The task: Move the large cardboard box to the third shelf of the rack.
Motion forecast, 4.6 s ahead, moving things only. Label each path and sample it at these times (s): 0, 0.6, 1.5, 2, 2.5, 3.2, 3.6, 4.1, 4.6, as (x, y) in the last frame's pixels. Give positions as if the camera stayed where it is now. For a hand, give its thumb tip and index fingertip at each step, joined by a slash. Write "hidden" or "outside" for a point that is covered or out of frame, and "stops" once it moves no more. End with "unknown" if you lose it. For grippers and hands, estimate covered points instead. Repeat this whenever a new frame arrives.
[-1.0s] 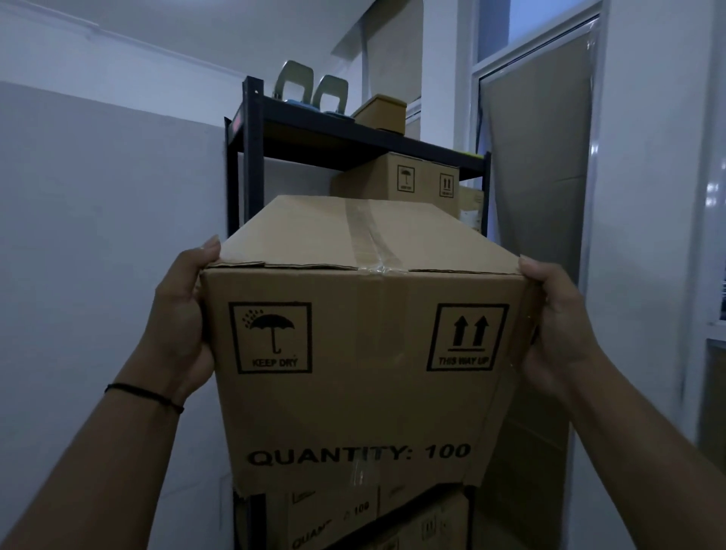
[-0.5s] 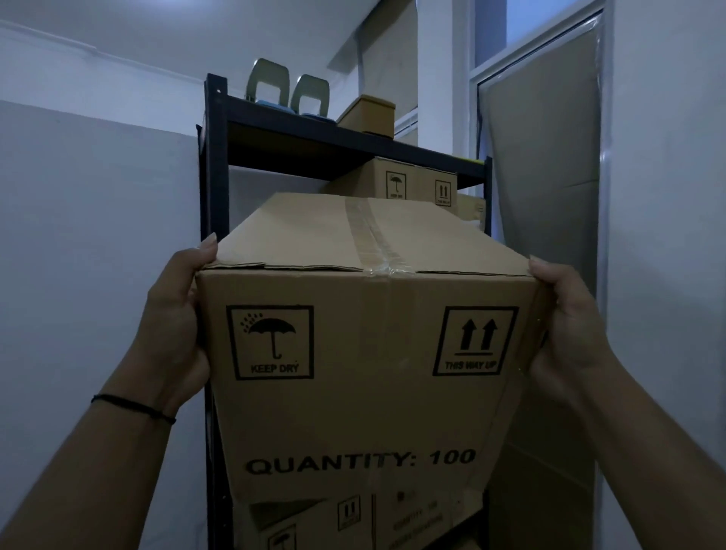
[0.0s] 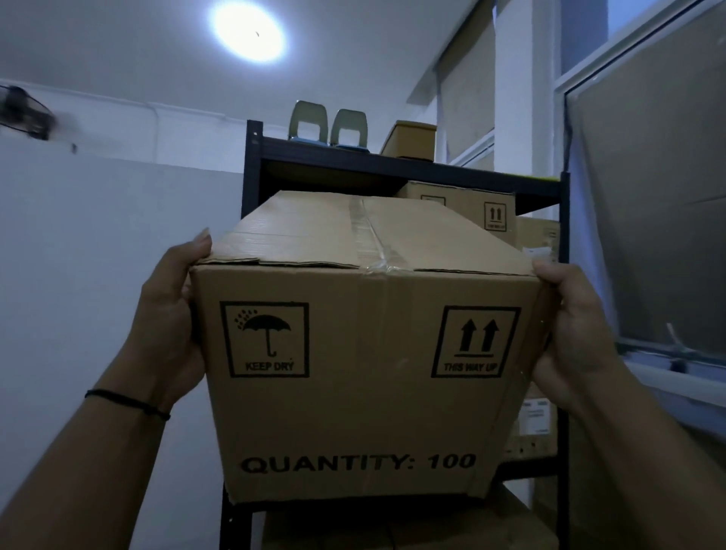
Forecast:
large brown cardboard box: (368, 354) (416, 326) (390, 304) (389, 286) (381, 247) (374, 232) (367, 216) (363, 207) (345, 223)
left hand: (210, 231)/(259, 247) (272, 197)/(326, 232) (248, 176)/(286, 186) (296, 177)/(292, 199) (304, 285)/(293, 283) (283, 274)/(295, 280) (265, 256)/(280, 262) (270, 235)/(283, 247) (275, 249)/(272, 244)
right hand: (530, 260)/(488, 257) (537, 243)/(506, 244) (511, 221)/(484, 226) (470, 273)/(466, 266) (451, 277)/(455, 285) (436, 302)/(437, 309) (445, 276)/(441, 298) (444, 268)/(436, 275) (415, 282)/(416, 281)

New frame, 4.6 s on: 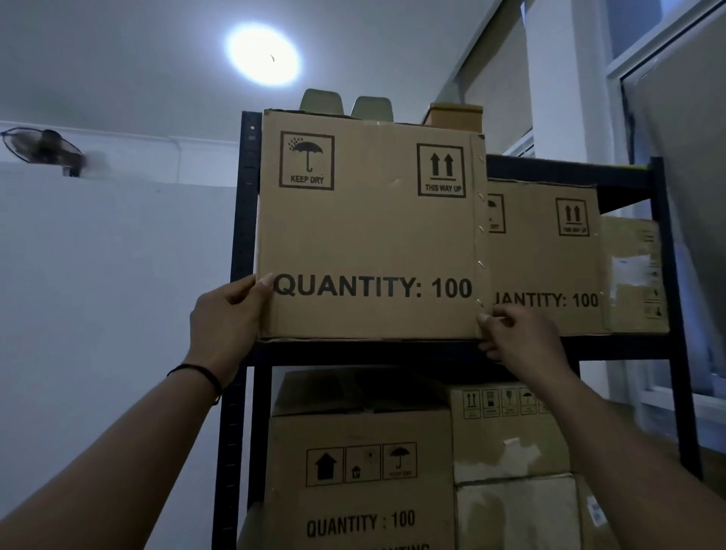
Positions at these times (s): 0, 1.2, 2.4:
large brown cardboard box: (372, 229) (376, 253) (376, 251)
left hand: (269, 271)/(266, 265) (279, 310)/(277, 302) (329, 407)/(308, 370)
right hand: (480, 313)/(479, 311) (451, 319)/(464, 337) (487, 415)/(483, 400)

